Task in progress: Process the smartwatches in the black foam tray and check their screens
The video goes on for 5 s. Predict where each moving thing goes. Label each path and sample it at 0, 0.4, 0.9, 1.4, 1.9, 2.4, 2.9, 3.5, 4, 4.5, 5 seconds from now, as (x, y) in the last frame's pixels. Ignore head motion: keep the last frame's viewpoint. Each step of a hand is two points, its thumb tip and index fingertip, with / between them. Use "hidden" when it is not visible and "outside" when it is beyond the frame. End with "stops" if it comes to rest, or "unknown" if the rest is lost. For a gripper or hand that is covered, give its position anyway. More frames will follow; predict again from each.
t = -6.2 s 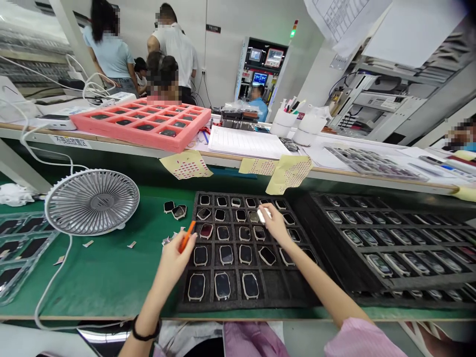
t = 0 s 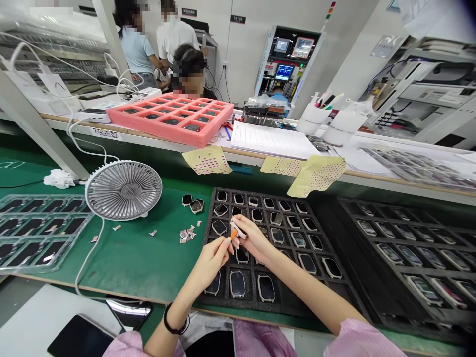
orange pry stick: (233, 235) (232, 234) (231, 236) (204, 234) (201, 234) (186, 235) (201, 237) (194, 229) (242, 240) stops
silver smartwatch: (239, 230) (238, 230) (240, 233) (219, 236) (231, 231) (242, 231) stops
silver smartwatch: (261, 234) (261, 234) (261, 234) hidden hidden hidden (261, 233) (260, 232) (251, 238) stops
left hand: (231, 239)/(231, 254) (232, 238)/(231, 254) (230, 238)/(231, 253) (217, 235)/(213, 248) (208, 234)/(206, 246) (192, 235)/(192, 242) (208, 237)/(206, 247) (196, 235)/(194, 235) (241, 244)/(242, 259) stops
right hand: (234, 219)/(233, 223) (234, 219)/(234, 225) (234, 222)/(234, 223) (241, 220)/(239, 221) (233, 227)/(230, 223) (249, 224)/(247, 223) (258, 234)/(256, 229) (260, 222)/(256, 219) (245, 224)/(244, 228) (246, 225)/(245, 229) (246, 226)/(246, 232)

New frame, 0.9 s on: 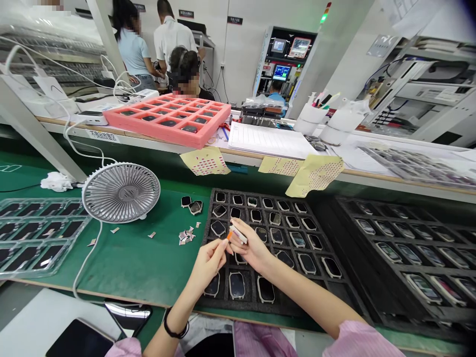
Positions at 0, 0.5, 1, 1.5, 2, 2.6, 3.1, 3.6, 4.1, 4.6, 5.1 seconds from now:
orange pry stick: (229, 237) (203, 235) (200, 235) (184, 236) (200, 238) (193, 231) (241, 241) stops
silver smartwatch: (239, 234) (218, 237) (230, 232) (241, 231) stops
silver smartwatch: (261, 234) hidden hidden hidden (260, 233) (258, 232) (249, 238) (249, 239) (248, 241) stops
left hand: (228, 239)/(229, 254) (216, 236)/(212, 249) (207, 235)/(205, 247) (191, 237)/(191, 244) (207, 238)/(204, 248) (195, 236)/(193, 237) (240, 245)/(240, 260) (240, 245)/(239, 262) stops
right hand: (233, 223)/(233, 224) (240, 221)/(238, 222) (231, 228)/(228, 223) (248, 225)/(246, 224) (257, 235)/(255, 229) (259, 223)/(255, 219) (243, 225)/(243, 229) (244, 226)/(244, 230) (244, 227)/(244, 233) (246, 226)/(246, 232) (245, 232)/(245, 234)

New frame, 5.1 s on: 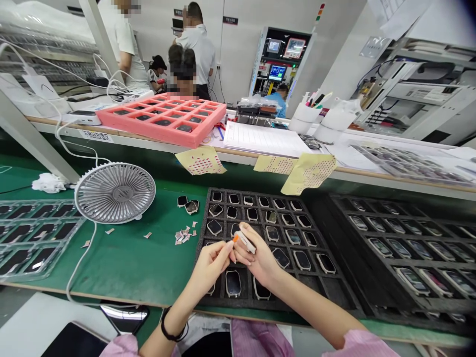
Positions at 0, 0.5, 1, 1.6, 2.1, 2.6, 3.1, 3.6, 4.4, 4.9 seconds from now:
orange pry stick: (235, 240) (183, 234) (195, 235) (255, 246) (254, 250) (250, 249) (192, 238) (188, 238) (259, 248) (258, 251)
silver smartwatch: (245, 242) (257, 224) (256, 229) stops
silver smartwatch: (272, 233) (271, 232) (270, 232) (259, 241) (260, 245) (258, 248) (272, 224) (276, 232) stops
silver smartwatch: (293, 236) (293, 236) (293, 236) (293, 236) (293, 236) (293, 236) (293, 234) (294, 233) (269, 241) (268, 246)
left hand: (236, 244)/(234, 263) (189, 234)/(186, 245) (201, 234)/(200, 234) (253, 249)/(255, 265) (253, 253)/(255, 271) (250, 253)/(248, 272) (204, 240)/(197, 251) (194, 237)/(192, 243) (257, 252)/(259, 268) (259, 254)/(261, 274)
right hand: (240, 231)/(241, 233) (254, 221)/(251, 220) (269, 228)/(269, 226) (257, 229)/(255, 232) (254, 229)/(253, 236) (252, 234)/(250, 234) (268, 220)/(266, 222) (289, 228)/(292, 230) (261, 228)/(260, 233) (258, 231)/(257, 236)

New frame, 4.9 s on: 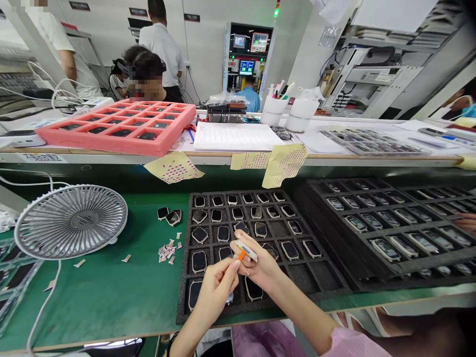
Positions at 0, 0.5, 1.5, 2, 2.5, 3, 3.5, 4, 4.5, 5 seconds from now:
orange pry stick: (241, 256) (228, 258) (172, 252) (243, 259) (245, 254) (242, 252) (179, 255) (162, 255) (176, 254) (196, 260)
silver smartwatch: (247, 251) (241, 251) (279, 228) stops
silver smartwatch: (295, 226) (295, 226) (295, 225) (261, 244) (251, 250) (249, 250) (281, 229) (295, 225) stops
left hand: (241, 260)/(247, 279) (241, 256)/(238, 269) (180, 249)/(179, 250) (239, 259)/(244, 272) (243, 258)/(246, 277) (241, 257)/(243, 277) (189, 255)/(186, 268) (169, 253)/(168, 256) (184, 252)/(185, 254) (204, 257)/(206, 263)
right hand: (238, 236)/(239, 240) (234, 240)/(234, 243) (291, 222)/(290, 219) (262, 235)/(259, 231) (247, 235)/(247, 239) (242, 238)/(241, 239) (273, 223)/(275, 224) (290, 218)/(290, 221) (315, 241)/(315, 241) (301, 238)/(304, 238)

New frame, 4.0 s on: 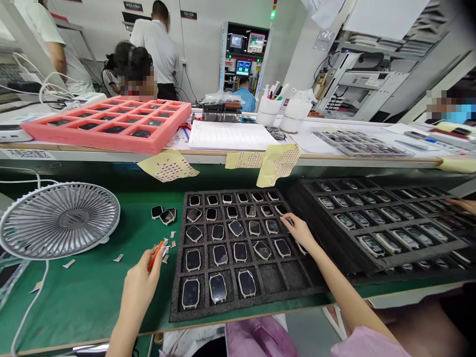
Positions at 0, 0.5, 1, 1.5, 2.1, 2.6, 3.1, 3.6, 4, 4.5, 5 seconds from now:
orange pry stick: (155, 255) (169, 253) (190, 259) (236, 261) (245, 252) (244, 253) (239, 259) (163, 262) (152, 257) (190, 257) (247, 260)
silver smartwatch: (304, 245) (304, 244) (299, 241) (268, 247) (251, 248) (249, 249) (246, 257) (297, 240) (302, 243) stops
silver smartwatch: (282, 248) (282, 248) (282, 248) (282, 248) (282, 248) (282, 248) (282, 248) (282, 248) (282, 248) (281, 244) (252, 254)
left hand: (162, 253)/(162, 256) (177, 251)/(179, 254) (198, 256)/(200, 261) (239, 260)/(243, 270) (244, 257)/(246, 277) (244, 256)/(247, 276) (239, 261)/(238, 282) (179, 260)/(172, 275) (165, 253)/(161, 257) (192, 262)/(195, 260) (243, 265)/(247, 283)
right hand: (283, 217)/(283, 220) (307, 239)/(306, 239) (293, 237)/(297, 237) (270, 236)/(268, 237) (248, 234)/(249, 236) (245, 235)/(245, 239) (240, 244)/(240, 246) (289, 233)/(289, 234) (293, 239)/(293, 238) (277, 240)/(279, 237) (248, 240)/(249, 244)

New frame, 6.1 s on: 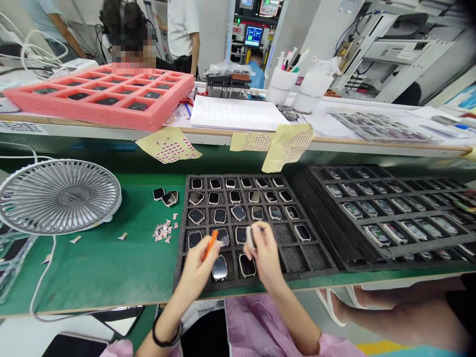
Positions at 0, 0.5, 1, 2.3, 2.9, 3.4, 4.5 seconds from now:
orange pry stick: (210, 244) (173, 224) (196, 212) stops
silver smartwatch: (251, 238) (285, 231) (286, 234) (294, 238) (297, 238) (293, 236) (229, 247)
stack of silver smartwatches: hidden hidden (195, 241) (235, 231) (267, 233) (268, 235) (224, 247)
left hand: (215, 242)/(211, 255) (177, 225)/(178, 229) (194, 241)/(199, 235) (235, 238)/(245, 230) (263, 239)/(267, 231) (270, 243)/(268, 230) (162, 231)/(167, 232)
right hand: (257, 227)/(256, 229) (281, 226)/(280, 227) (282, 230)/(278, 226) (284, 234)/(279, 231) (285, 234)/(279, 228) (287, 233)/(282, 228) (226, 234)/(217, 232)

